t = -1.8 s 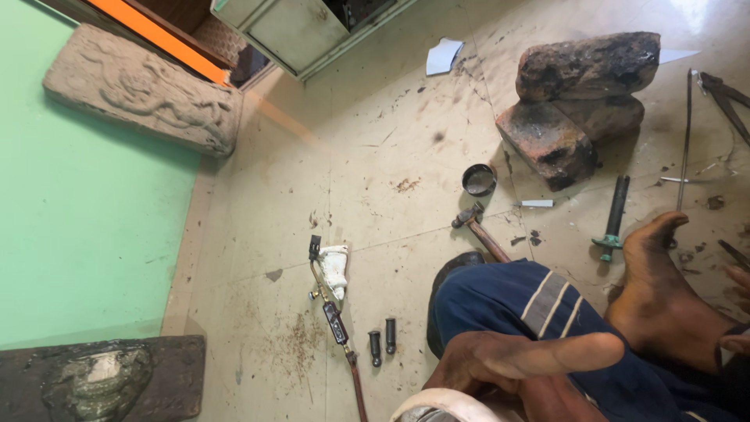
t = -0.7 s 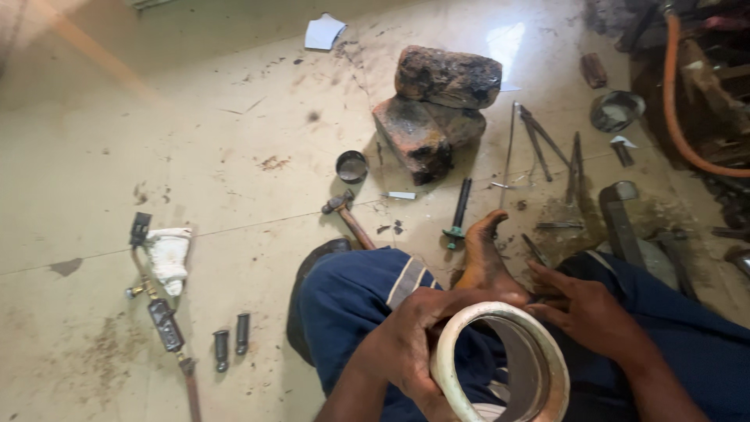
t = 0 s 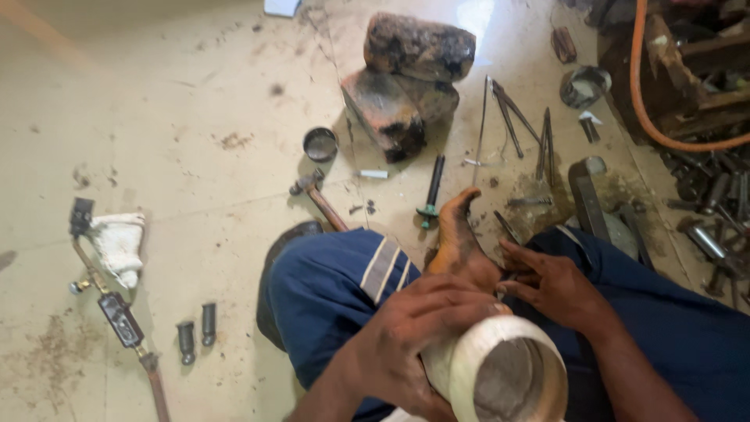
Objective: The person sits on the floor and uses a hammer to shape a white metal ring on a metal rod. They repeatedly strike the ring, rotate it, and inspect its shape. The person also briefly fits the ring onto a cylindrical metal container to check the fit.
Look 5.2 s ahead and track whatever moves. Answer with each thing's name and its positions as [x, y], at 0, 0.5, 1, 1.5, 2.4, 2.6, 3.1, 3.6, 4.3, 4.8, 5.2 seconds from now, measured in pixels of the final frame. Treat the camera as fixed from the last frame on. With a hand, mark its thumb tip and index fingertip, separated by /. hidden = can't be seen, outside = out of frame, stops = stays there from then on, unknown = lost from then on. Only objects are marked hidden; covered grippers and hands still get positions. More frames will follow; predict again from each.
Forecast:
white metal ring: [509, 375] [499, 283] [505, 291] [509, 295] [506, 297] [504, 299] [492, 282] [524, 312] [543, 266] [456, 230] [434, 210]
cylindrical metal container: [463, 367] [476, 334] [496, 355] [499, 358] [498, 357] [497, 357] [483, 344] [516, 321] [538, 272] [494, 267] [463, 284]
left hand: outside/[490, 315] [485, 349]/[495, 265] [508, 349]/[504, 281] [511, 351]/[511, 295] [510, 352]/[511, 297] [505, 350]/[507, 291] [478, 336]/[484, 236] [499, 368]/[489, 187] [496, 313]/[450, 204] [491, 316]/[455, 223] [434, 301]/[431, 191]
right hand: [503, 288]/[498, 235] [554, 342]/[569, 249] [525, 361]/[495, 284] [531, 360]/[499, 298] [527, 363]/[493, 295] [520, 362]/[484, 293] [570, 332]/[584, 221] [524, 367]/[590, 231] [503, 306]/[639, 218] [466, 322]/[625, 218] [495, 331]/[609, 232]

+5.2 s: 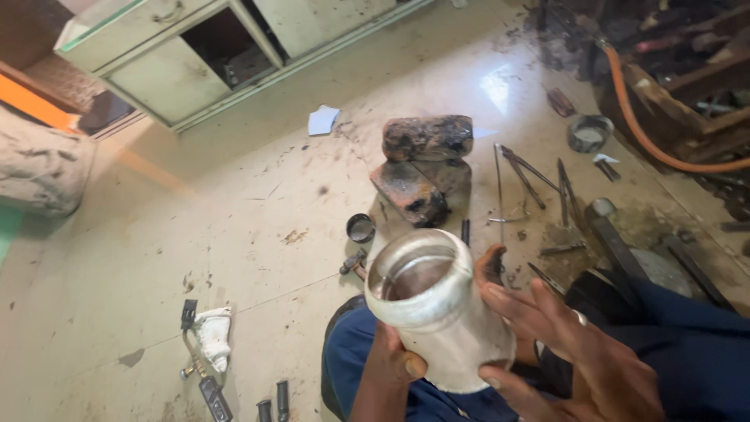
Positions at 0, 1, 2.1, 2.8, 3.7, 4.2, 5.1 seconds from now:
white metal ring: [418, 277] [428, 274] [466, 307] [476, 316] [505, 356] outside outside
cylindrical metal container: [451, 334] [460, 337] [478, 374] [488, 381] [499, 374] outside outside
left hand: [427, 351]/[430, 259] [401, 339]/[476, 255] [427, 372]/[484, 260] [446, 377]/[482, 251] outside/[526, 306] outside outside
right hand: [484, 373]/[537, 276] [514, 368]/[537, 331] [509, 341]/[507, 294] [514, 359]/[503, 300] [543, 395]/[544, 307] outside/[520, 386] outside/[523, 413]

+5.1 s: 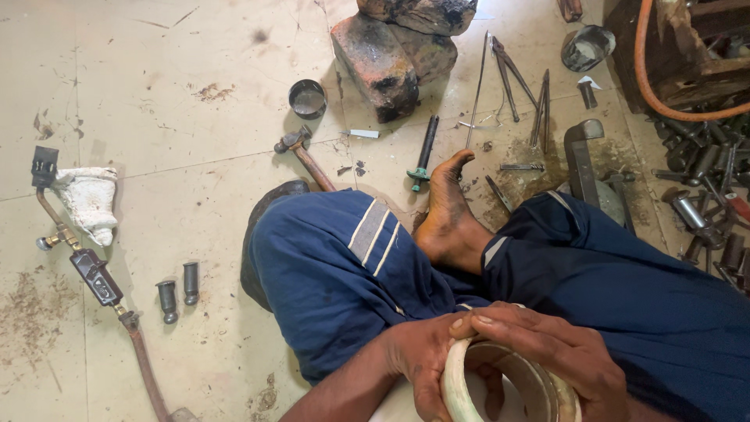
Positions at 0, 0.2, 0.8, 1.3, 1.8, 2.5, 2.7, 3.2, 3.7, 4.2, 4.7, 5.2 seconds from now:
white metal ring: [511, 387] [510, 388] [510, 390] [507, 390] [508, 388] [527, 319] [532, 142] [479, 169] [487, 168] stops
cylindrical metal container: [504, 393] [503, 394] [502, 396] [502, 396] [503, 394] [469, 364] [443, 313] [371, 273] [399, 278] [452, 246] [465, 169] [562, 90]
left hand: outside/[532, 368] outside/[531, 368] outside/[532, 377] outside/[532, 381] outside/[528, 379] [433, 390]/[516, 343] [400, 320]/[481, 272] [343, 281]/[382, 230] [395, 279]/[413, 248] [424, 210]/[414, 182] [488, 182]/[434, 135] [598, 85]/[554, 67]
right hand: [535, 402]/[488, 323] [527, 406]/[486, 323] [529, 401]/[486, 322] [517, 397]/[481, 320] [519, 407]/[479, 320] [591, 385]/[535, 340] [525, 165]/[532, 163] [463, 195]/[480, 174] [481, 191]/[480, 174] [491, 260]/[489, 222] [486, 232]/[481, 220] [620, 222]/[622, 220]

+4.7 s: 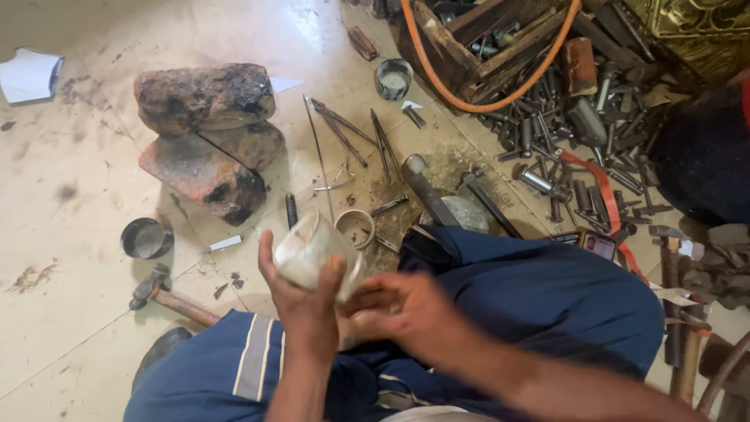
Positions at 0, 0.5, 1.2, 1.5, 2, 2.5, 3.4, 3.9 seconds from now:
cylindrical metal container: [316, 256] [377, 135] [396, 143] [374, 149] [392, 147] [393, 143] [393, 145] [393, 149]
dark-handled hammer: [490, 205] [484, 196] [492, 149] [452, 155] [453, 156] [450, 159] [449, 154] [440, 166]
left hand: [340, 262]/[275, 234] [401, 123]/[363, 116] [418, 136]/[385, 130] [393, 140]/[354, 136] [410, 138]/[381, 141] [412, 135]/[375, 138] [413, 138]/[370, 137] [402, 136]/[361, 135]
right hand: [359, 314]/[353, 298] [491, 210]/[493, 206] [500, 169]/[498, 138] [476, 182]/[464, 147] [475, 185]/[463, 151] [473, 190]/[453, 156] [477, 189]/[457, 159] [470, 195]/[449, 165]

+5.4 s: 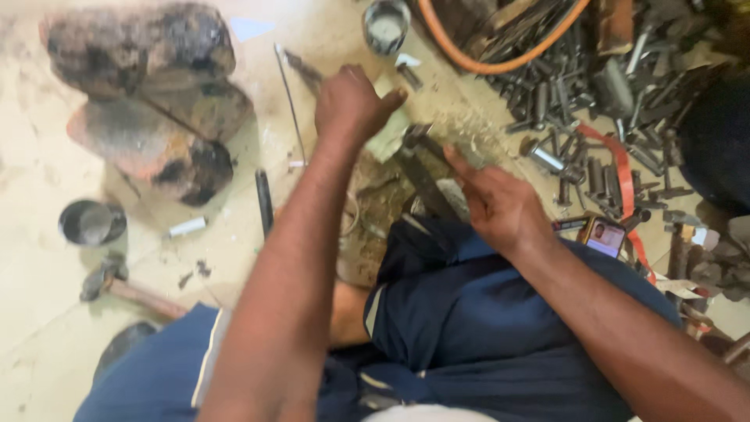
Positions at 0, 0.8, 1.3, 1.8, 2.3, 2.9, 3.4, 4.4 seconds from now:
dark-handled hammer: [434, 149] [444, 136] [451, 134] [452, 135] [472, 121] [421, 104] [437, 97] [459, 137]
left hand: [398, 98]/[363, 96] [392, 98]/[373, 87] [395, 93]/[369, 71] [384, 84]/[379, 71] [391, 78]/[389, 70] [391, 89]/[370, 46] [379, 123]/[349, 99] [395, 107]/[356, 95]
right hand: [470, 188]/[446, 151] [473, 177]/[462, 140] [479, 177]/[462, 140] [476, 182]/[457, 143] [468, 156]/[475, 114] [404, 136]/[411, 126] [418, 130]/[432, 108] [476, 165]/[477, 140]

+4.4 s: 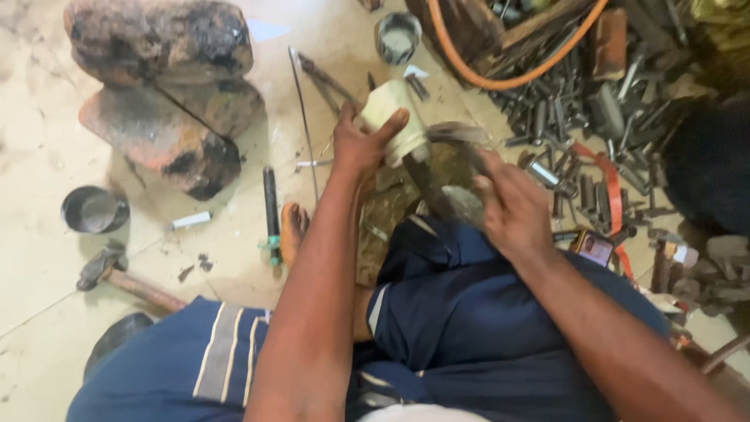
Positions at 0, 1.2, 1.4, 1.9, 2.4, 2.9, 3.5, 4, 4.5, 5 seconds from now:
cylindrical metal container: [395, 121] [401, 107] [402, 108] [396, 125] [400, 127] [401, 132] [409, 137] [410, 143] [412, 140] [414, 136]
dark-handled hammer: [466, 147] [449, 159] [450, 157] [488, 143] [474, 148] [450, 156] [469, 144] [465, 155] [445, 164] [445, 121]
left hand: [404, 115]/[366, 102] [422, 106]/[371, 88] [423, 110]/[373, 93] [390, 107]/[377, 104] [401, 95]/[380, 84] [410, 94]/[385, 85] [410, 87]/[397, 78] [403, 76]/[398, 76] [402, 66]/[401, 78] [408, 86]/[408, 84]
right hand: [481, 174]/[483, 150] [475, 182]/[469, 154] [474, 184]/[470, 158] [489, 178]/[491, 148] [482, 174]/[485, 150] [477, 181]/[475, 154] [484, 185]/[476, 153] [475, 181]/[475, 155] [474, 186]/[474, 162] [412, 150]/[431, 131]

